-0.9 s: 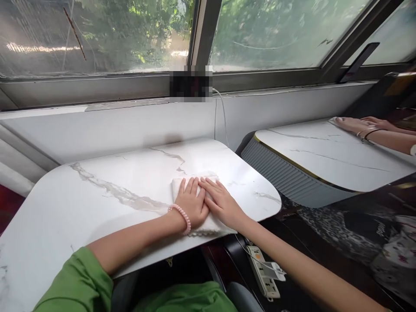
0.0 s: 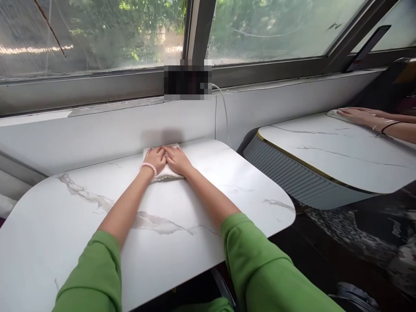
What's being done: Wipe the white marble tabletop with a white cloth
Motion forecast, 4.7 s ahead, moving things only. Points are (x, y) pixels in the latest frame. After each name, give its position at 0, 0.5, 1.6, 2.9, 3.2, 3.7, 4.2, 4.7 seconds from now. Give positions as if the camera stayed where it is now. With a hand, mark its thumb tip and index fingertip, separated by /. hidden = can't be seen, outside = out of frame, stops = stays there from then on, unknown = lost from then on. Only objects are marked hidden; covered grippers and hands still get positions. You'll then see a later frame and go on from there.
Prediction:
folded white cloth: (163, 162) (164, 164) (135, 189) (116, 276) (106, 209) (104, 181) (63, 293) outside
left hand: (163, 156)/(167, 150) (164, 159)/(165, 153) (133, 181)/(137, 171) (115, 267)/(120, 233) (102, 202)/(107, 189) (101, 176)/(105, 168) (59, 285)/(68, 249) outside/(7, 265)
right hand: (168, 157)/(162, 147) (168, 160)/(163, 150) (135, 184)/(132, 170) (119, 270)/(106, 240) (105, 204)/(100, 188) (105, 176)/(100, 167) (57, 295)/(52, 258) outside

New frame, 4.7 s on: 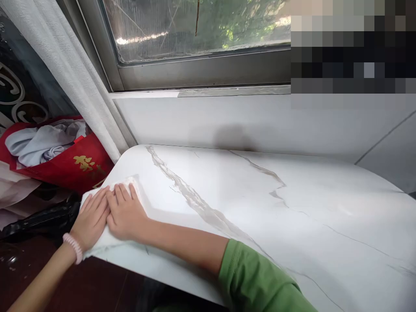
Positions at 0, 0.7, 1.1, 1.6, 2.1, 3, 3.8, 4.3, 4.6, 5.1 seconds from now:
folded white cloth: (110, 217) (150, 154) (152, 174) (151, 242) (174, 159) (185, 226) (207, 163) (212, 171) (250, 232) (314, 280)
left hand: (107, 210)/(116, 191) (150, 147)/(155, 144) (150, 167)/(156, 160) (151, 233)/(162, 211) (173, 153)/(178, 148) (183, 216)/(194, 200) (208, 157)/(211, 150) (214, 167)/(215, 159) (257, 228)/(257, 207) (331, 282)/(325, 244)
right hand: (107, 214)/(108, 191) (151, 149)/(152, 140) (151, 171)/(153, 157) (153, 243)/(150, 211) (175, 156)/(175, 144) (188, 226)/(185, 199) (212, 158)/(205, 150) (220, 169)/(211, 157) (262, 233)/(249, 204) (327, 277)/(311, 233)

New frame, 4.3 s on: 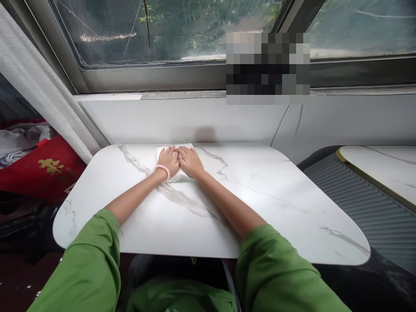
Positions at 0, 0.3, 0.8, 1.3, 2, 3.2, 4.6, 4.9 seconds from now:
folded white cloth: (177, 162) (202, 202) (239, 223) (237, 157) (242, 188) (281, 167) (297, 224) (295, 229)
left hand: (178, 159)/(179, 152) (207, 199)/(207, 184) (246, 221)/(245, 200) (242, 152)/(242, 146) (252, 183)/(249, 170) (290, 162)/(289, 153) (316, 227)/(312, 206) (313, 232)/(311, 212)
right hand: (182, 159)/(175, 151) (209, 201)/(201, 183) (244, 219)/(236, 193) (245, 153)/(236, 145) (254, 185)/(245, 170) (291, 159)/(280, 154) (319, 227)/(301, 205) (314, 230)/(296, 207)

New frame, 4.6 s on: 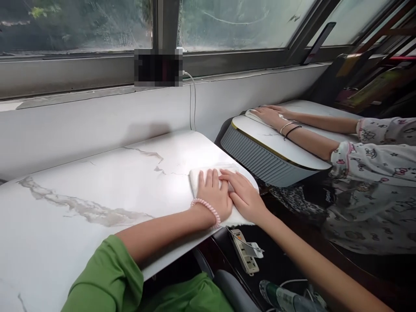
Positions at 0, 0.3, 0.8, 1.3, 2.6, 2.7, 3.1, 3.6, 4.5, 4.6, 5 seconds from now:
folded white cloth: (218, 196) (218, 201) (189, 162) (174, 146) (179, 203) (174, 191) (151, 161) (150, 164) (147, 225) (136, 210) (119, 171)
left hand: (228, 193)/(223, 177) (228, 199)/(223, 182) (192, 157)/(191, 148) (176, 139)/(177, 135) (182, 199)/(182, 183) (175, 187)/(176, 174) (151, 155)/(154, 150) (149, 159)/(150, 151) (150, 220)/(151, 201) (138, 202)/(139, 186) (116, 166)/(119, 157)
right hand: (229, 192)/(216, 179) (228, 196)/(214, 183) (192, 155)/(185, 151) (179, 138)/(172, 136) (183, 195)/(172, 184) (176, 185)/(167, 176) (154, 154)/(147, 149) (152, 158)/(144, 151) (151, 218)/(138, 201) (142, 200)/(130, 189) (121, 165)/(115, 156)

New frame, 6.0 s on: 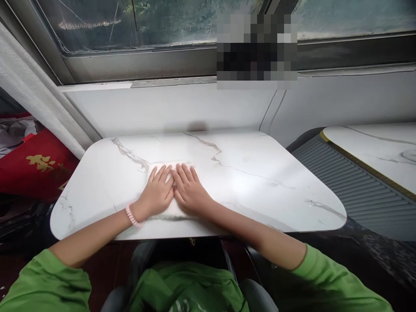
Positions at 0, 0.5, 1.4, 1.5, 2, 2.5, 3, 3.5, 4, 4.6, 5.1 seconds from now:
folded white cloth: (171, 191) (156, 179) (151, 154) (149, 163) (127, 215) (126, 167) (129, 148) (96, 173) (78, 218) (105, 161) (113, 150)
left hand: (172, 186)/(177, 174) (155, 174)/(162, 164) (150, 150)/(156, 145) (149, 159)/(156, 152) (122, 213)/(135, 193) (124, 161)/(132, 154) (127, 142)/(133, 139) (93, 168)/(100, 160) (71, 222)/(76, 199) (104, 155)/(110, 149) (110, 144)/(117, 142)
right hand: (174, 187)/(171, 171) (158, 175)/(156, 160) (153, 150)/(151, 141) (152, 159)/(151, 148) (122, 213)/(121, 192) (126, 161)/(123, 154) (128, 142)/(127, 138) (95, 168)/(93, 158) (73, 220)/(68, 202) (105, 156)/(102, 150) (113, 145)/(111, 139)

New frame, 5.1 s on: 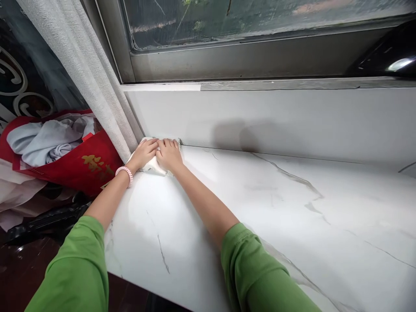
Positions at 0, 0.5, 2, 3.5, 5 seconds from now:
folded white cloth: (157, 156) (157, 187) (181, 156) (221, 203) (332, 302)
left hand: (157, 148)/(163, 147) (156, 180)/(163, 172) (181, 150)/(188, 145) (223, 195)/(229, 182) outside/(355, 271)
right hand: (159, 151)/(157, 143) (158, 182)/(156, 168) (185, 149)/(180, 145) (230, 194)/(218, 179) (360, 308)/(348, 256)

